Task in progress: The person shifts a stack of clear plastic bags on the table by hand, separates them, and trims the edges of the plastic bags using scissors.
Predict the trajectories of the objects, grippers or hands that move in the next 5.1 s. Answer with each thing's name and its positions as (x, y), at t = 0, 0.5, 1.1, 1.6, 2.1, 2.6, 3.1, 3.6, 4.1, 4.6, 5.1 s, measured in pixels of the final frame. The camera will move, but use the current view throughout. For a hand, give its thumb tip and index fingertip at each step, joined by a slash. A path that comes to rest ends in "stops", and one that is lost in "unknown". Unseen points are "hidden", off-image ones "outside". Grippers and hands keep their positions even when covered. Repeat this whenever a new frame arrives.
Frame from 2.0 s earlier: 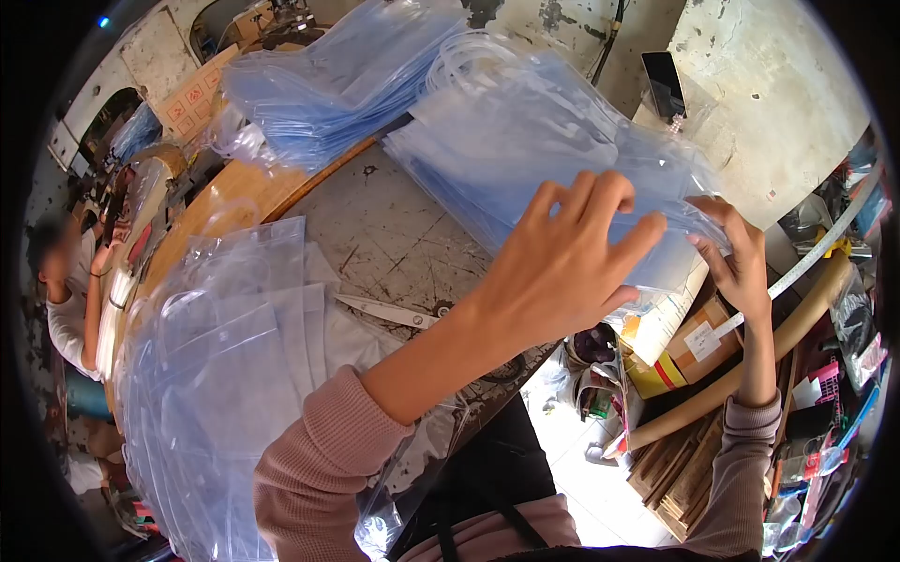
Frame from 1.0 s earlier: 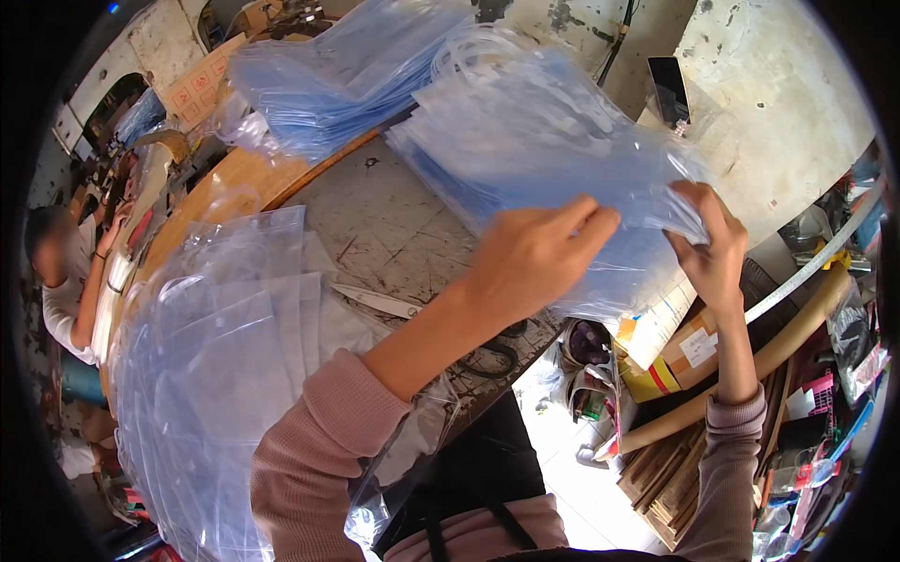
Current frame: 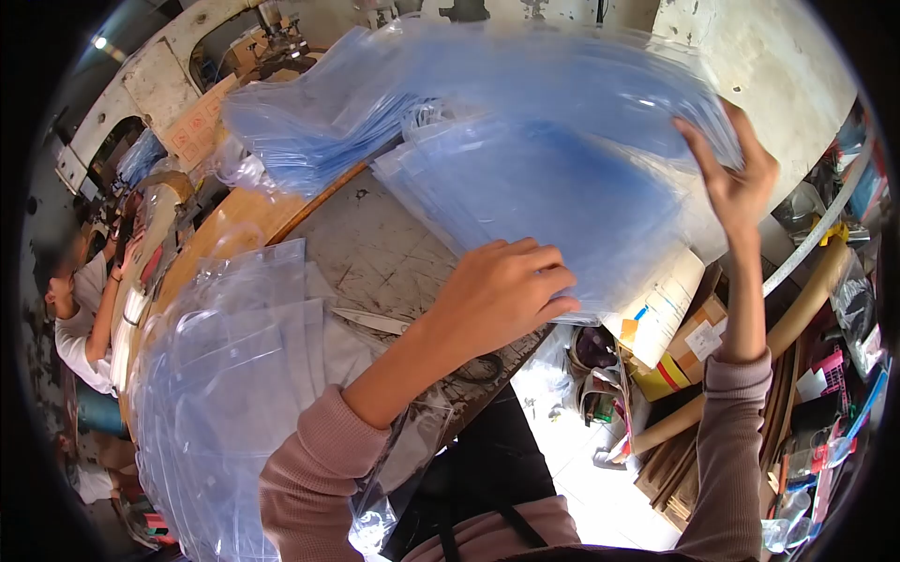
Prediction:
thick bunch of clear plastic bags: (562, 81) (517, 170) (571, 18) (383, 77) (421, 171) (409, 197) (401, 151) outside (331, 96) (322, 94) (309, 81)
left hand: (570, 305)/(565, 285) (572, 273)/(565, 263) (474, 117)/(442, 106) (231, 145)/(244, 110) (260, 165)/(271, 146) (274, 192)/(291, 171) (259, 135)/(261, 121) (171, 27)/(178, 29) (260, 128)/(259, 144) (248, 115)/(253, 124) (256, 118)/(262, 126)
right hand: (676, 126)/(694, 96) (629, 279)/(633, 235) unknown

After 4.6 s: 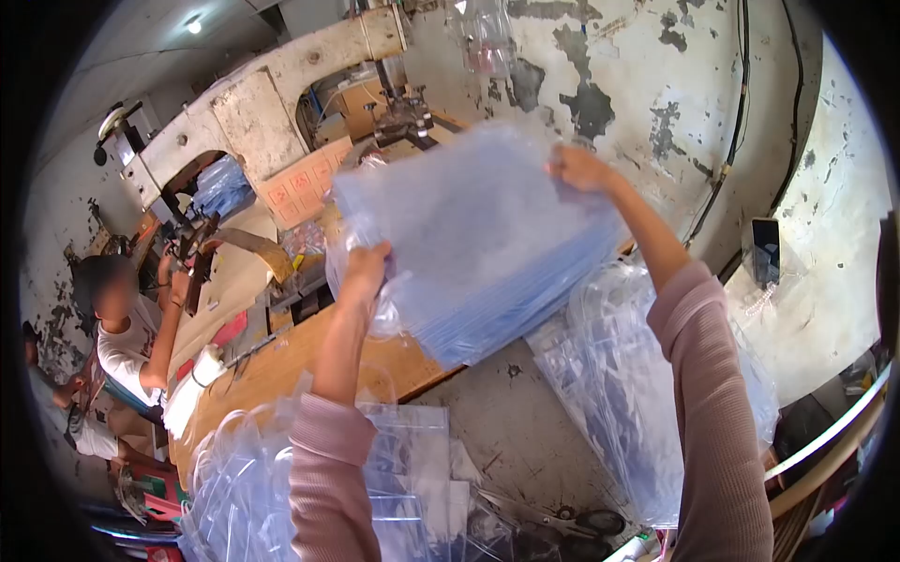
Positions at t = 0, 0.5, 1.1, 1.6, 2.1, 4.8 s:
thick bunch of clear plastic bags: (471, 222) (464, 209) (479, 205) stops
left hand: (386, 235)/(391, 248) (392, 236)/(398, 245) outside outside outside unknown
right hand: (544, 170)/(556, 160) (548, 159)/(560, 142) outside outside outside unknown

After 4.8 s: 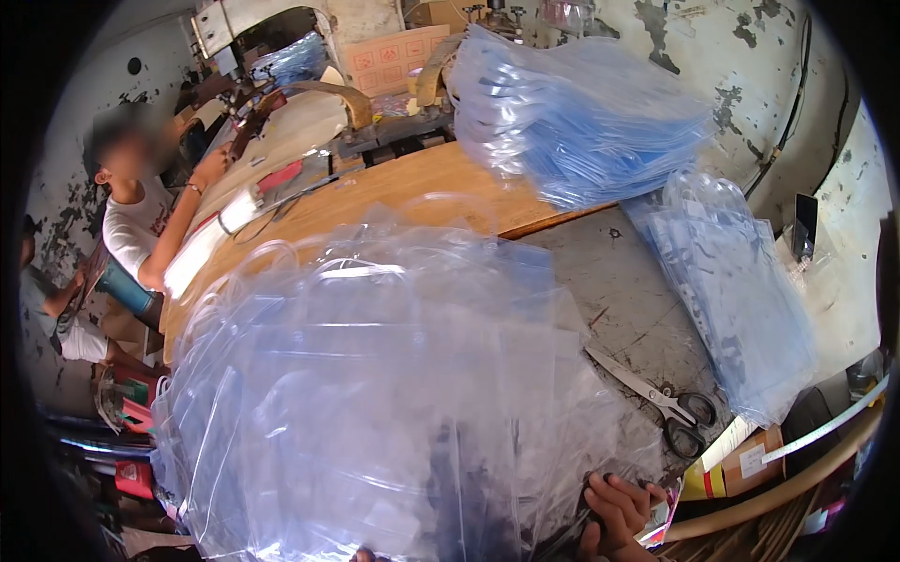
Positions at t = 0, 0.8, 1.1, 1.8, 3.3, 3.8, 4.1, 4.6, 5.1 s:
bunch of clear plastic bags: (731, 298) (731, 298) (731, 298) (731, 298) (731, 298) (733, 287) (736, 280) (739, 274) (731, 277)

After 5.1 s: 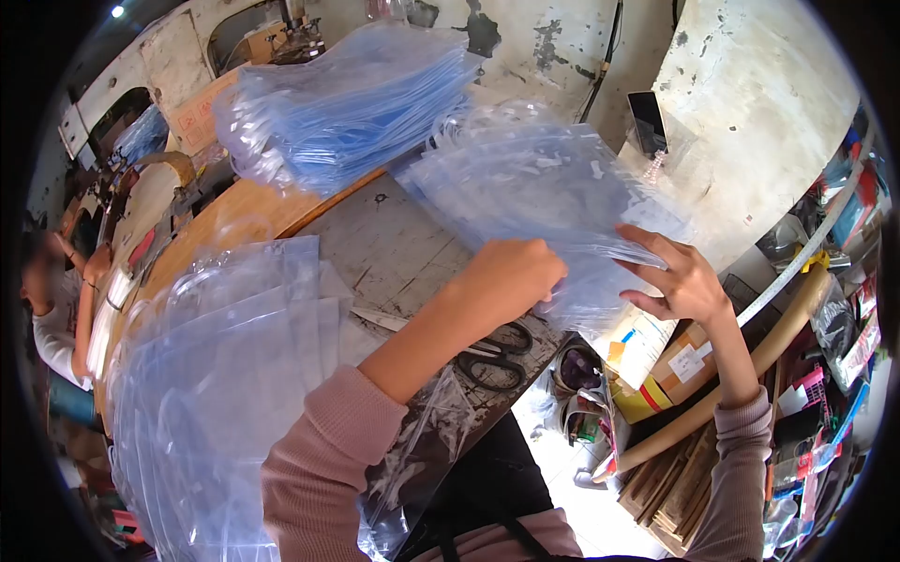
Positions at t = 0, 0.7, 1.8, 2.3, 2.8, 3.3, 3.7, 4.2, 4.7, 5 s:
bunch of clear plastic bags: (537, 194) (537, 176) (540, 184) (537, 184) (537, 187) (539, 165) (535, 183) (551, 98) (478, 342) (471, 344)
left hand: (551, 299)/(549, 280) (568, 309)/(582, 272) (561, 282)/(557, 264) (571, 275)/(552, 264) (573, 301)/(572, 284) (568, 311)/(569, 283) (573, 272)/(566, 260) (518, 260)/(514, 203) (439, 550)/(421, 500) (481, 508)/(418, 467)
right hand: (625, 292)/(625, 266) (653, 238)/(615, 227) (628, 269)/(603, 258) (636, 265)/(624, 254) (631, 269)/(627, 258) (644, 242)/(640, 224) (620, 274)/(621, 256) (689, 163)/(684, 122) (435, 435)/(390, 417) (476, 211)/(477, 206)

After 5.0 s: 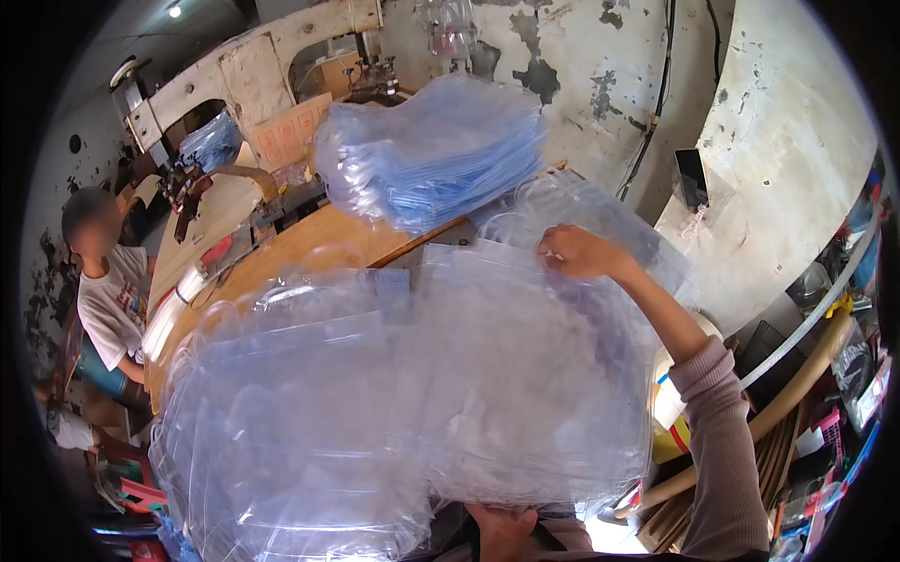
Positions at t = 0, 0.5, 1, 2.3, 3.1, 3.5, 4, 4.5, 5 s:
bunch of clear plastic bags: (532, 372) (523, 381) (423, 296) (514, 169) (428, 33) (418, 131) (429, 116) (448, 130) (448, 130)
left hand: (530, 503)/(480, 469) (516, 487)/(487, 463) (374, 489)/(333, 458) (400, 188)/(366, 175) (357, 35)/(355, 52) (357, 144)/(366, 156) (360, 117)/(347, 135) (337, 474)/(331, 418) (397, 542)/(372, 484)
right hand: (546, 263)/(546, 258) (523, 294)/(541, 271) (607, 225)/(602, 226) (620, 179)/(622, 167) outside (471, 92)/(483, 87) (480, 64)/(489, 64) (664, 257)/(658, 241) (668, 285)/(681, 277)

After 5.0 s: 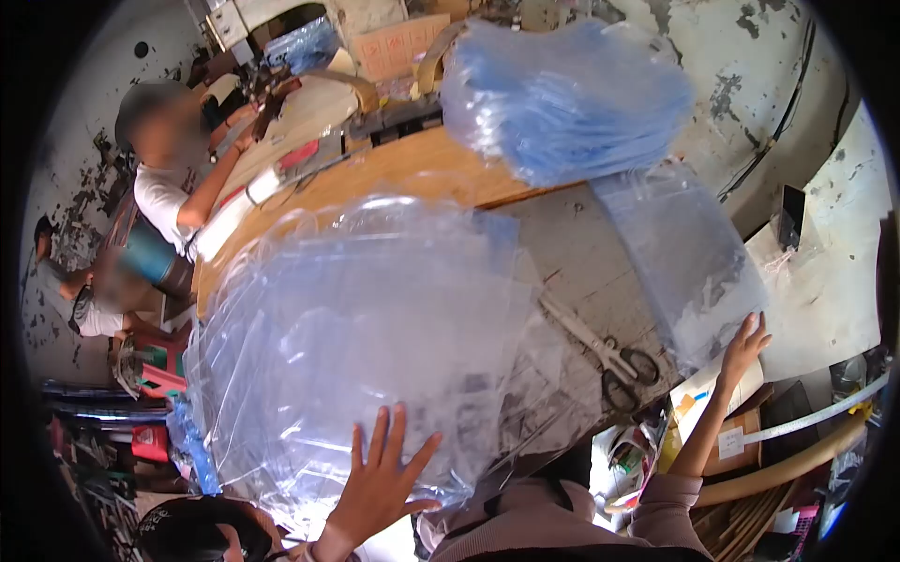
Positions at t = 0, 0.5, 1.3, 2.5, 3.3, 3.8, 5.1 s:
single clear plastic bag: (387, 358) (433, 352) (473, 376) (485, 372) (484, 361) (505, 351) (427, 371)
left hand: (435, 497)/(431, 436) (516, 471)/(515, 439) (458, 493)/(440, 447) (458, 479)/(418, 440) (463, 481)/(469, 457) (500, 484)/(488, 488) (354, 474)/(358, 495)
right hand: (746, 317)/(758, 314) (504, 476)/(509, 420) (448, 510)/(445, 459) (479, 449)/(476, 455) (487, 436)/(463, 443) (492, 463)/(496, 471) (552, 436)/(566, 429)

